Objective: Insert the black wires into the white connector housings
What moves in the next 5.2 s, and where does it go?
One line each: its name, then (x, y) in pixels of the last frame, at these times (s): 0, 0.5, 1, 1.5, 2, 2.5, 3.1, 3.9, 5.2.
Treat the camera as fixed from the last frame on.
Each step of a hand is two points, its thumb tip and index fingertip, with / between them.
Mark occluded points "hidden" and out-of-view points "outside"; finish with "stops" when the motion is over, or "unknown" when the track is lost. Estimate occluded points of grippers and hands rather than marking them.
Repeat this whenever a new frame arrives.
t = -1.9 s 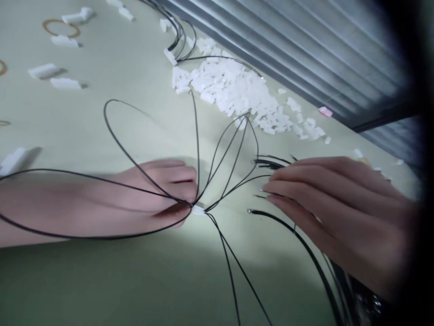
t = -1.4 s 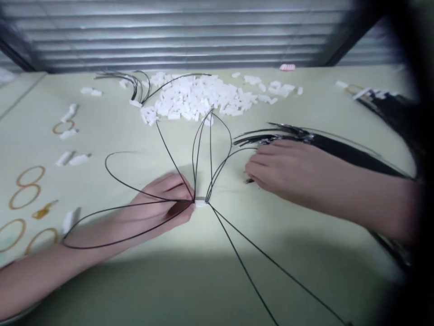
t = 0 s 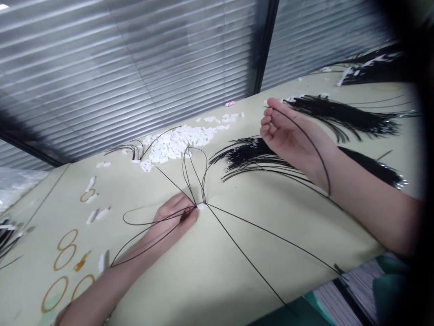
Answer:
white connector with black wires attached: (201, 206) (214, 221) (216, 223) (216, 224) (216, 224) (216, 225) (215, 225) (220, 227) (222, 162)
single black wire: (310, 142) (281, 177) (285, 199) (276, 214) (279, 224) (263, 267) (272, 257) hidden hidden
left hand: (195, 209)/(191, 216) (207, 224)/(202, 230) (209, 229)/(209, 233) (208, 228)/(204, 235) (209, 228)/(205, 233) (207, 227)/(205, 234) (209, 229)/(207, 234) (216, 239)/(224, 225) (185, 205)/(189, 212)
right hand: (274, 112)/(262, 99) (214, 198)/(213, 207) (214, 215)/(217, 223) (214, 213)/(216, 220) (214, 215)/(214, 220) (218, 217)/(219, 224) (216, 217)/(216, 224) (209, 258)/(190, 205) (281, 99)/(274, 112)

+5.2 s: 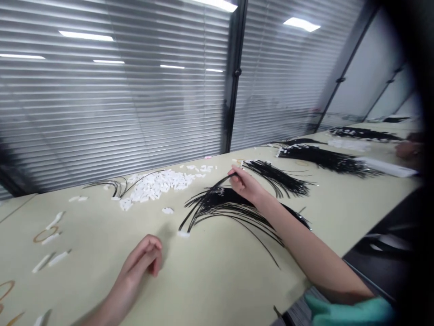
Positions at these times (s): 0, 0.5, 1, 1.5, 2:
left hand: (157, 246)/(160, 254) (160, 246)/(162, 256) (149, 239)/(150, 228) (158, 242)/(166, 225) (165, 232)/(167, 211)

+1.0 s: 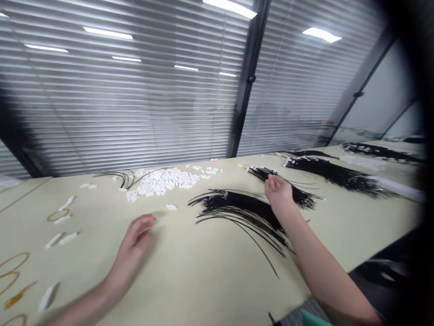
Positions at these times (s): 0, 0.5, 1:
left hand: (152, 231)/(154, 221) (160, 235)/(169, 221) (167, 227)/(171, 207)

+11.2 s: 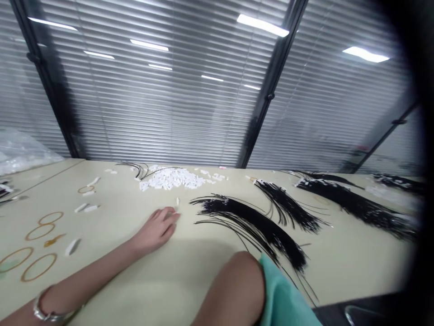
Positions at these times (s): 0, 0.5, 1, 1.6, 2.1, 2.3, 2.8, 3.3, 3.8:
small white connector housing: hidden hidden hidden (177, 229) (177, 229) (176, 228) (174, 227) (173, 232) (180, 243)
single black wire: hidden hidden hidden hidden hidden hidden (229, 214) (249, 217) (225, 220)
left hand: (174, 226)/(181, 217) (173, 226)/(180, 218) (174, 227)/(184, 222) (173, 229)/(183, 224) (173, 228)/(180, 224) (173, 229)/(180, 225) (174, 231)/(181, 225) (176, 235)/(183, 225) (176, 246)/(180, 244)

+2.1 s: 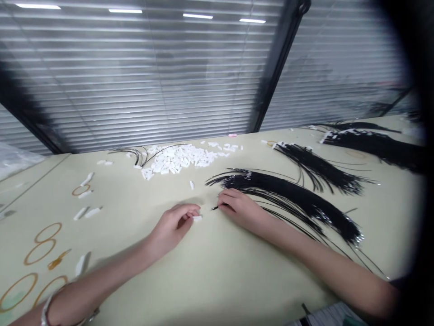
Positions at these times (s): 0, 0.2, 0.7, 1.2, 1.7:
small white connector housing: (197, 218) (197, 217) (194, 216) (194, 223) (207, 236)
single black wire: hidden hidden (268, 197) (290, 194) (261, 204)
left hand: (193, 217)/(200, 211) (193, 219)/(200, 213) (195, 221)/(202, 213) (199, 226)/(204, 213) (202, 239)/(206, 237)
right hand: (222, 204)/(220, 207) (222, 204)/(219, 207) (239, 194)/(227, 193) (254, 166)/(245, 166) (214, 217)/(215, 227)

